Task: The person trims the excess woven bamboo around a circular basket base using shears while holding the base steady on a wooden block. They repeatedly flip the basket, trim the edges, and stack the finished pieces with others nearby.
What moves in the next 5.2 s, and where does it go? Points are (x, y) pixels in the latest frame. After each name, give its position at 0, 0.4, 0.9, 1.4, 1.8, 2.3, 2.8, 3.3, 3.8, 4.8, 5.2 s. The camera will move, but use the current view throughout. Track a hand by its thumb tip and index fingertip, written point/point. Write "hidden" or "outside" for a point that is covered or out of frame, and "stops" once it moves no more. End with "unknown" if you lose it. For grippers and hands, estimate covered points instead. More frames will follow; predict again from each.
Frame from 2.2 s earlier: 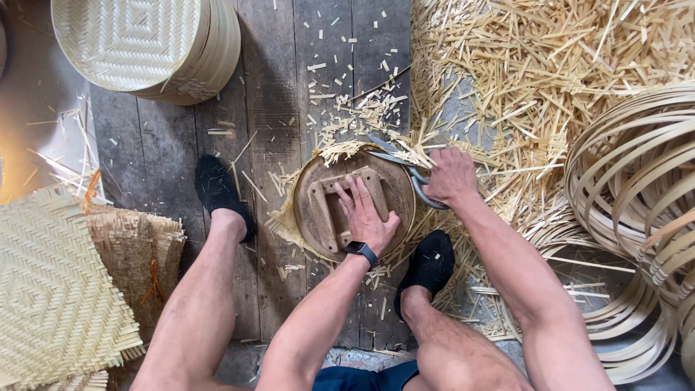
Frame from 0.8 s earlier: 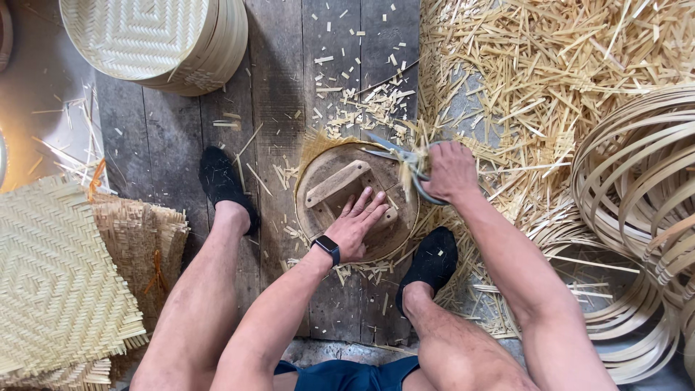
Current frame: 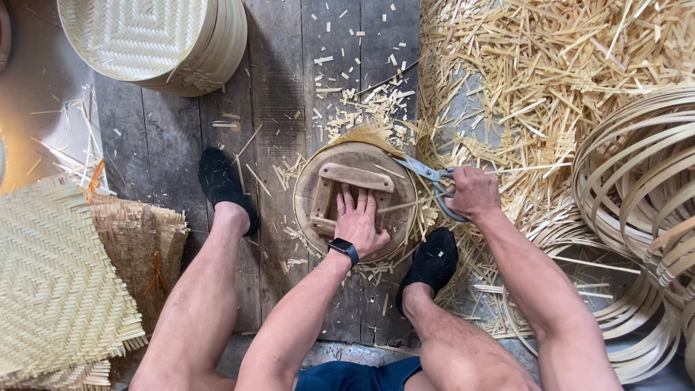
grey metal shears: (437, 177) (424, 174) (424, 171) (424, 171) (416, 159) (505, 184) (536, 150) (509, 163) stops
round wooden mold block: (355, 201) (357, 203) (356, 202) (355, 203) (356, 204) (361, 207) (361, 207) (361, 207) (361, 207) (373, 190) (371, 190)
round woven bamboo tray: (355, 201) (357, 203) (356, 202) (355, 203) (356, 204) (358, 207) (358, 207) (365, 205) (363, 207) (372, 190) (370, 191)
left hand: (383, 231)/(366, 186) (383, 236)/(370, 189) (375, 242)/(374, 192) (357, 248)/(375, 204) (349, 249)/(377, 213) (350, 249)/(377, 218) (365, 242)/(373, 224) (395, 152)/(389, 146) (395, 150)/(383, 150) (354, 246)/(344, 244) (351, 239)/(349, 238)
right hand: (445, 181)/(459, 181) (436, 174)/(449, 177) (437, 174)/(449, 175) (432, 175)/(447, 171) (430, 160)/(440, 160) (497, 208)/(507, 223) (526, 162)/(532, 177) (420, 209)/(427, 205) (417, 208)/(425, 207) (428, 214)/(431, 213) (427, 209)/(436, 197)

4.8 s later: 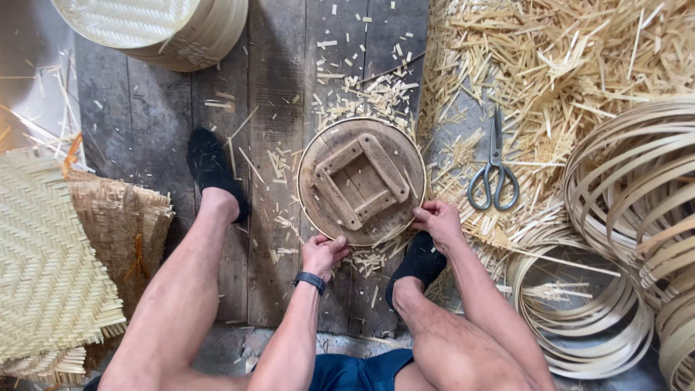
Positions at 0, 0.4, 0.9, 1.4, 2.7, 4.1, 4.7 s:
round wooden mold block: (362, 181) (361, 180) (407, 177) (404, 181) (365, 160) stops
round woven bamboo tray: (362, 181) (361, 182) (382, 164) (315, 132) (353, 150) outside outside
left hand: (340, 238)/(329, 236) (338, 230)/(335, 229) (361, 228)/(341, 180) (223, 107)/(242, 118) (381, 226)/(388, 201) (158, 38)/(164, 11) (162, 78)/(131, 20)
right hand: (415, 208)/(419, 206) (416, 203)/(426, 191) (444, 154)/(402, 143) (445, 181)/(414, 175) (431, 213)/(428, 219) (436, 215)/(438, 217) (445, 220)/(449, 226)

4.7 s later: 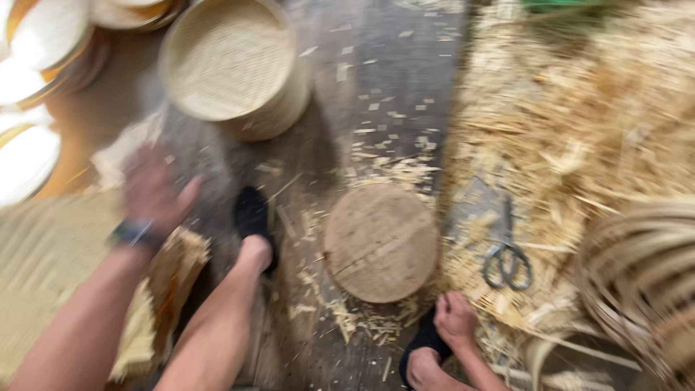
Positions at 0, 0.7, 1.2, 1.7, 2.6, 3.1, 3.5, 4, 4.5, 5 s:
square woven bamboo mat: (54, 282) (286, 255) (388, 242) (381, 240) (367, 234) (383, 246) (369, 229) (360, 236) (395, 257) (395, 257)
left hand: (221, 166)/(210, 128) (311, 260)/(319, 218) (370, 329)/(378, 287) (317, 242)/(309, 243) (319, 245)/(304, 243) (389, 296)/(387, 292) (350, 279)/(348, 274) (316, 255)/(308, 250) (385, 272)/(371, 230) (387, 260)/(376, 221)
right hand: (441, 295)/(445, 301) (444, 288)/(447, 295) (434, 248)/(437, 246) (437, 248)/(438, 247) (371, 280)/(372, 242) (378, 278)/(380, 248) (375, 286)/(385, 259) (370, 287)/(374, 246) (434, 250)/(443, 219) outside

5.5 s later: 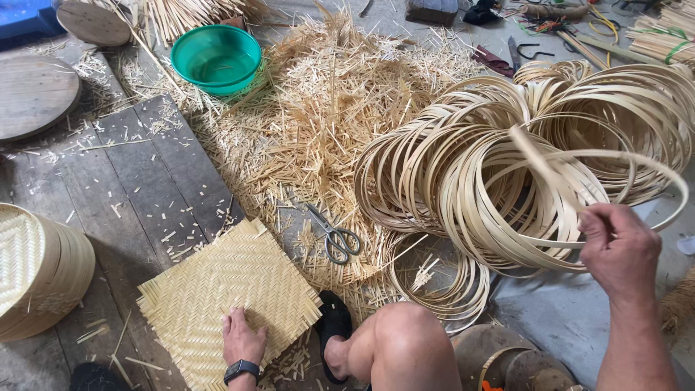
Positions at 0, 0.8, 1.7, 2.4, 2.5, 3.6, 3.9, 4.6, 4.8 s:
thin bamboo hoop: (597, 195) (604, 193) (588, 196) (417, 144) (334, 175) (234, 236) (239, 249) (252, 264) (247, 280)
left hand: (264, 328)/(237, 308) (262, 324)/(238, 304) (260, 326)/(238, 307) (260, 283)/(231, 274) (221, 263)/(234, 252) (162, 315)/(188, 320) (150, 316)/(175, 336) (162, 316)/(145, 313) (153, 321)/(181, 313)
right hand: (586, 215)/(587, 219) (557, 232)/(558, 230) (559, 231)/(552, 225) (549, 137)/(535, 170) (432, 141)/(434, 163) (306, 190)/(310, 214) (311, 194)/(314, 217) (296, 205)/(284, 215) (291, 214)/(286, 228)

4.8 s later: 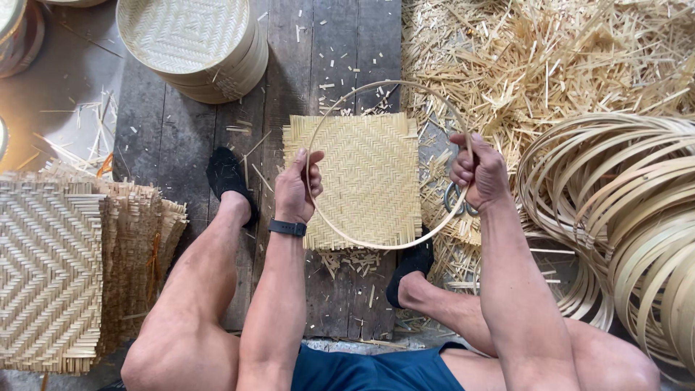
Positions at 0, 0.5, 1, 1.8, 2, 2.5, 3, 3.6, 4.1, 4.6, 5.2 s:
thin bamboo hoop: (389, 165) (381, 181) (381, 205) (363, 163) (353, 175) (346, 188) (342, 188) (337, 187) (339, 189) (344, 190) (337, 191)
left hand: (296, 146)/(318, 154) (297, 150)/(299, 170) (311, 150)/(303, 172) (280, 159)/(294, 164) (288, 174)/(285, 168) (292, 194)/(284, 186) (285, 197)/(278, 192) (281, 198)/(274, 185) (287, 193)/(279, 189) (292, 193)/(286, 191) (285, 193)/(281, 192)
right hand: (475, 129)/(456, 139) (463, 138)/(452, 162) (450, 149)/(460, 178) (443, 153)/(437, 153) (419, 166)/(421, 161) (405, 180)/(407, 175) (397, 186)/(400, 180) (391, 187)/(394, 186) (393, 183)/(396, 182) (398, 183)/(402, 183) (393, 187)/(396, 185)

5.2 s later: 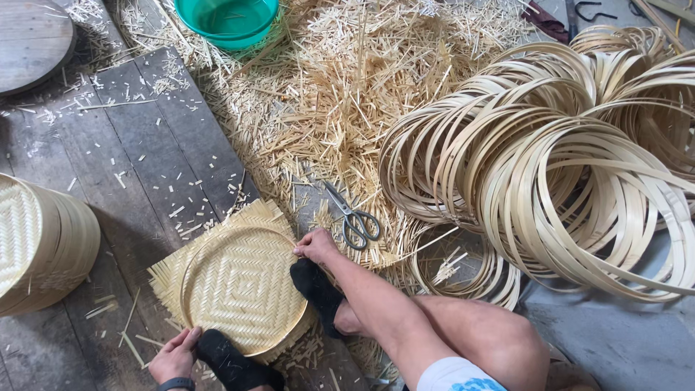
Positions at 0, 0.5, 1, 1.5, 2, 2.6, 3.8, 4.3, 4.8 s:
square woven bamboo mat: (239, 285) (240, 267) (250, 266) (247, 264) (253, 274) (257, 292) (267, 291) (264, 302) (257, 297)
thin bamboo hoop: (244, 291) (251, 274) (259, 278) (256, 274) (261, 279) (257, 293) (275, 296) (265, 304) (257, 298)
left hand: (194, 325)/(191, 326) (206, 259)/(193, 250) (218, 231)/(214, 230) (218, 233)/(215, 232) (225, 233)/(222, 231) (223, 243)/(226, 251) (204, 294)/(217, 307) (201, 319)/(190, 322) (178, 334)/(196, 334)
right hand: (295, 252)/(298, 248) (258, 343)/(237, 299) (268, 346)/(246, 305) (261, 345)/(244, 311) (260, 347)/(248, 311) (242, 238)/(252, 248) (265, 336)/(249, 306) (272, 359)/(254, 339) (297, 255)/(305, 252)

